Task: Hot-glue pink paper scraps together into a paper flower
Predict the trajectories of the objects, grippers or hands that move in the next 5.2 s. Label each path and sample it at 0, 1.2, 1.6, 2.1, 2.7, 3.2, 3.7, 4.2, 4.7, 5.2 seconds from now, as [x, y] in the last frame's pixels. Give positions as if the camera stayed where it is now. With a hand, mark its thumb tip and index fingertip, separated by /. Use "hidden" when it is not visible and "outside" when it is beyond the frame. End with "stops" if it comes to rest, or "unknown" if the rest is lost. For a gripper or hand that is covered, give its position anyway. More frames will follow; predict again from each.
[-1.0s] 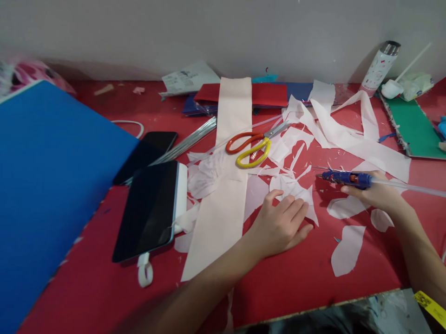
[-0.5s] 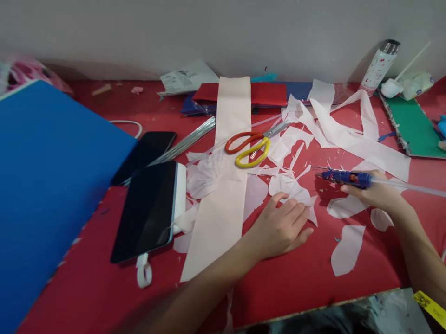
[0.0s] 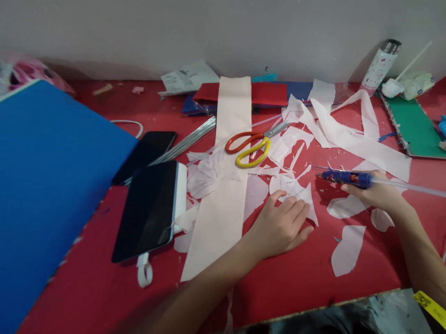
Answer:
left hand: [312, 225]/[308, 209] [292, 204]/[298, 210] [300, 210]/[296, 218] [307, 223]/[293, 226] [298, 209]/[304, 211] [294, 204]/[300, 205] [296, 208]/[304, 206] [307, 217]/[309, 209] stops

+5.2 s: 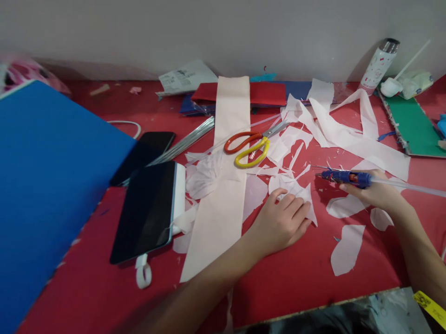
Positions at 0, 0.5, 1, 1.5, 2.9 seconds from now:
blue hot glue gun: [347, 177] [347, 177] [347, 177] [348, 177] [360, 167]
left hand: [309, 217]/[309, 207] [309, 217]/[310, 209] [305, 216]/[308, 205] [300, 210]/[303, 201] [280, 190]/[287, 187]
right hand: [339, 185]/[352, 190] [339, 185]/[352, 190] [339, 185]/[353, 190] [339, 185]/[353, 190] [348, 175]/[358, 180]

